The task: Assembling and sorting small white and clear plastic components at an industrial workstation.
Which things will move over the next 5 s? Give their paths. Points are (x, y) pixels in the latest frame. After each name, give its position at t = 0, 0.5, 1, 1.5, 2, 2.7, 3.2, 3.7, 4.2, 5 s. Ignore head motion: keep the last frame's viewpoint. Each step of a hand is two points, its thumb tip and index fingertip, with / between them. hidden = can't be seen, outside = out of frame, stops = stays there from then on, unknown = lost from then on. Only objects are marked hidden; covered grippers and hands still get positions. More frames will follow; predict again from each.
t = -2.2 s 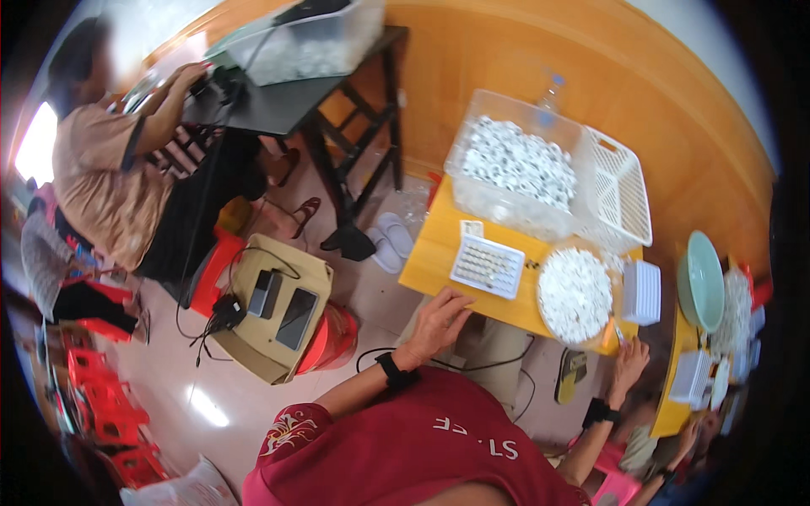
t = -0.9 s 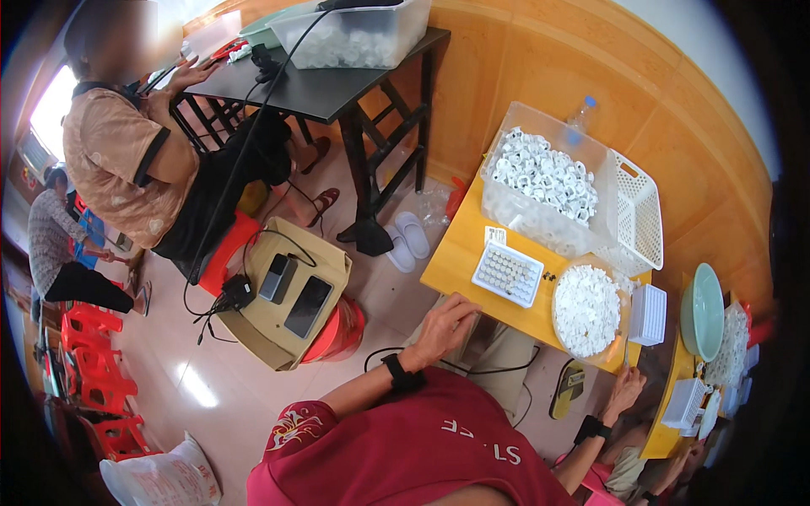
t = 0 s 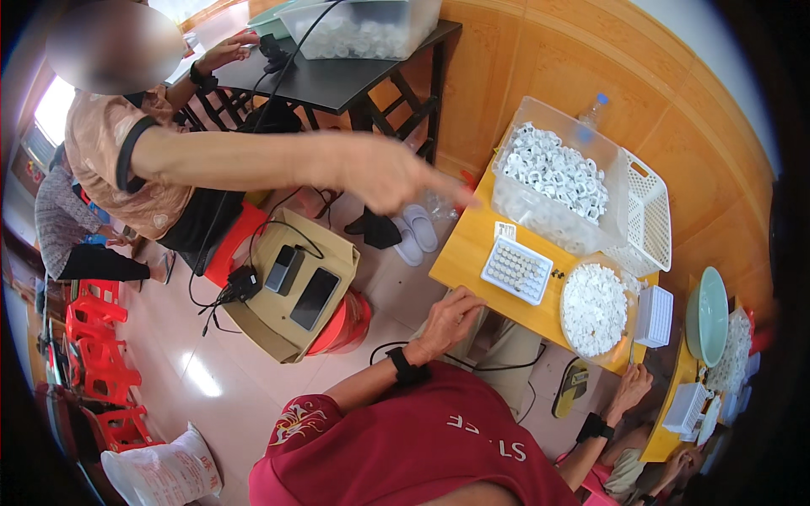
handful of small white plastic pieces: hidden hidden hidden hidden hidden hidden (605, 299) (614, 303) (588, 196) (320, 60)
left hand: (475, 308)/(482, 301) (455, 261)/(456, 228) (449, 227)/(437, 184) (451, 240)/(445, 206) (423, 268)/(421, 244) (417, 272)/(420, 261) (414, 275)/(420, 266) (409, 275)/(412, 267) (453, 318)/(427, 275) (455, 316)/(427, 275)
right hand: (635, 367)/(640, 366) (633, 373)/(638, 372) (631, 376)/(636, 375) (620, 340)/(633, 330) (578, 316)/(601, 289) (584, 306)/(598, 298) (592, 303)/(602, 295) (620, 291)/(619, 292) (590, 169)/(586, 174) (337, 67)/(344, 59)

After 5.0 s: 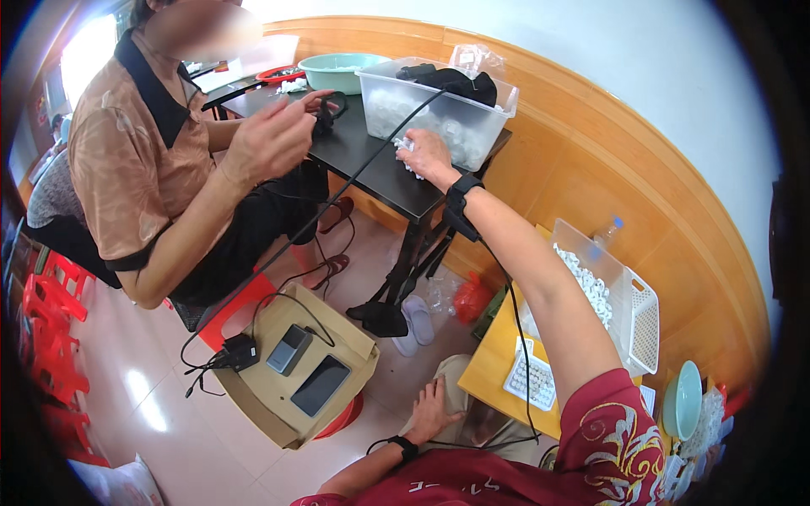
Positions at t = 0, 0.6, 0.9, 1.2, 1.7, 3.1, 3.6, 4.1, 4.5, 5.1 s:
handful of small white plastic pieces: (408, 152) (414, 146) (417, 139) hidden hidden (366, 116) stops
right hand: (399, 153)/(406, 146) (406, 138)/(405, 139) (429, 137)/(422, 130) (425, 130)/(418, 114) (411, 120)/(408, 99) (570, 463)/(564, 450) (596, 456)/(596, 444) (586, 448)/(582, 445) (584, 445)/(577, 441) (555, 419)/(550, 416)

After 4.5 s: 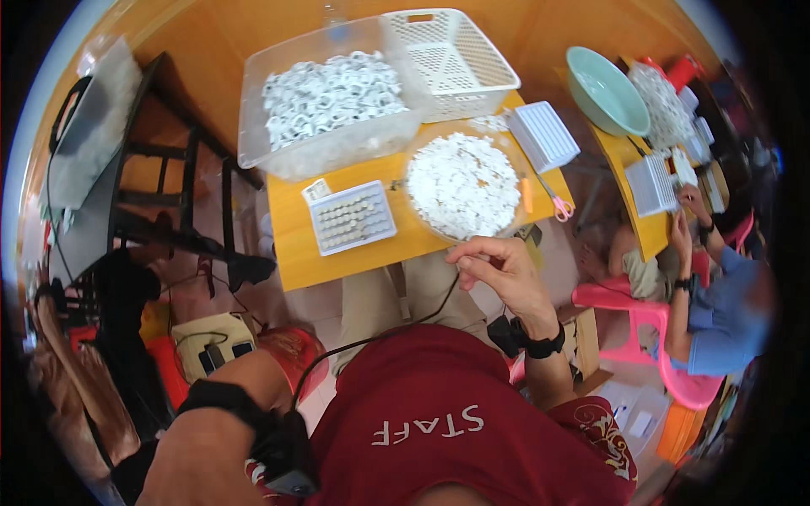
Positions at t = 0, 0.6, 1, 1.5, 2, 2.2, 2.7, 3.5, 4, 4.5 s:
left hand: (170, 467)/(202, 477) (313, 263)/(281, 229) (347, 259)/(306, 222) (349, 253)/(314, 220) (329, 261)/(313, 222) (324, 258)/(315, 224) (320, 255)/(313, 223) (325, 257)/(317, 225) (317, 258)/(311, 223) (306, 234)/(310, 222)
right hand: (463, 259)/(451, 257) (410, 243)/(406, 240) (389, 102)/(388, 102) (351, 125)/(342, 113) (385, 209)/(387, 203) (389, 229)/(390, 205) (373, 232)/(384, 229) (385, 220)/(379, 214) (386, 218)/(381, 211) (397, 219)/(388, 213)

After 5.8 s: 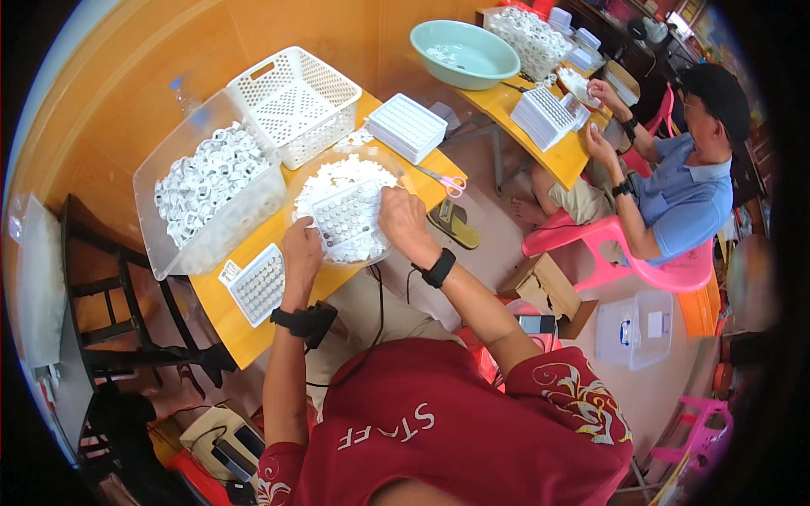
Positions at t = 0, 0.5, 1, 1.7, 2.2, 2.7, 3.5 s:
left hand: (309, 227)/(310, 219) (228, 304)/(229, 294) (260, 314)/(250, 297) (251, 308)/(246, 295) (245, 299)/(247, 292) stops
right hand: (389, 205)/(387, 204) (345, 255)/(343, 246) (306, 288)/(313, 277) (308, 281)/(315, 277) (312, 280)/(310, 273) (309, 284)/(308, 281) (310, 275)/(308, 270)

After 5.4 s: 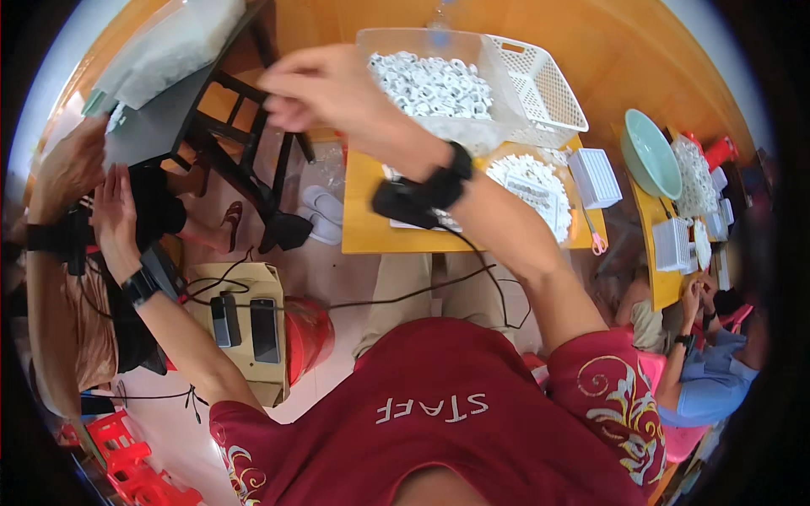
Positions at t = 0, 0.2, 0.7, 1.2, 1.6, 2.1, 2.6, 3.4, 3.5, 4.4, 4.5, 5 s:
partly filled white tray of button batteries: (532, 192) (532, 192) (532, 192) (532, 209) (533, 206) (505, 195) (434, 204) (428, 198) stops
left hand: (95, 186)/(107, 166) (184, 191)/(194, 177) (484, 205)/(482, 204) (493, 197)/(489, 199) (491, 195)/(490, 198) (460, 186)/(457, 186) (390, 198)/(390, 200) (380, 204)/(383, 199) (382, 206)/(384, 200) (365, 221)/(360, 212) stops
right hand: (273, 83)/(269, 91) (497, 165)/(492, 172) (563, 226)/(565, 226) (550, 224)/(555, 221) (556, 223)/(559, 218) (535, 214)/(537, 208) (465, 217)/(469, 212) (469, 234)/(472, 225) (466, 236)/(469, 226) (519, 184)/(514, 179) (521, 139)/(518, 135) (485, 107)/(483, 102)

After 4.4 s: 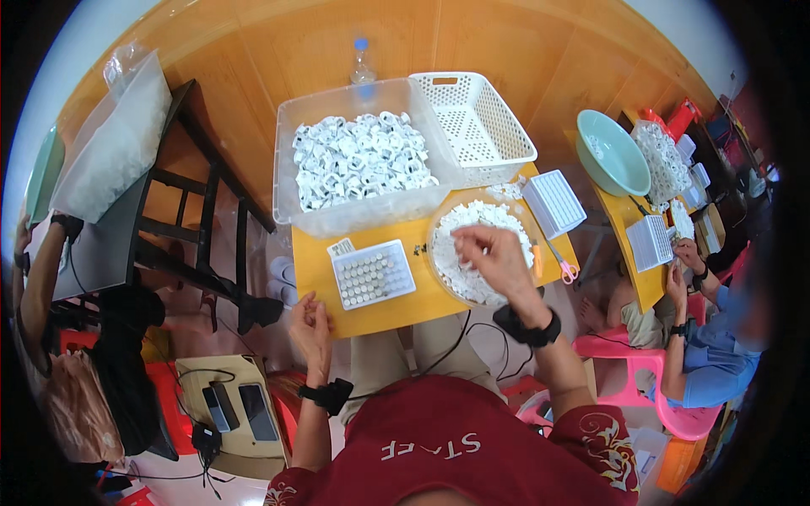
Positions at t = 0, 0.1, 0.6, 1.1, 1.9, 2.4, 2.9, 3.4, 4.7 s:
round white plastic housing: hidden hidden (411, 154) (394, 211) (361, 328) (364, 327) (358, 331) (366, 325) (377, 325)
left hand: (319, 305)/(313, 295) (319, 305)/(313, 295) (319, 303)/(314, 293) (338, 294)/(340, 277) (344, 326)/(361, 314) (347, 325)/(363, 313) (342, 329)/(356, 317) (349, 324)/(364, 313) (362, 323)/(377, 313)
right hand: (460, 243)/(455, 237) (452, 194)/(449, 189) (416, 156)/(413, 151) (403, 250)/(394, 246) (391, 291)/(396, 288) (394, 284)/(396, 286) (383, 287)/(388, 286) (385, 298)/(383, 294) (389, 312)/(391, 308)

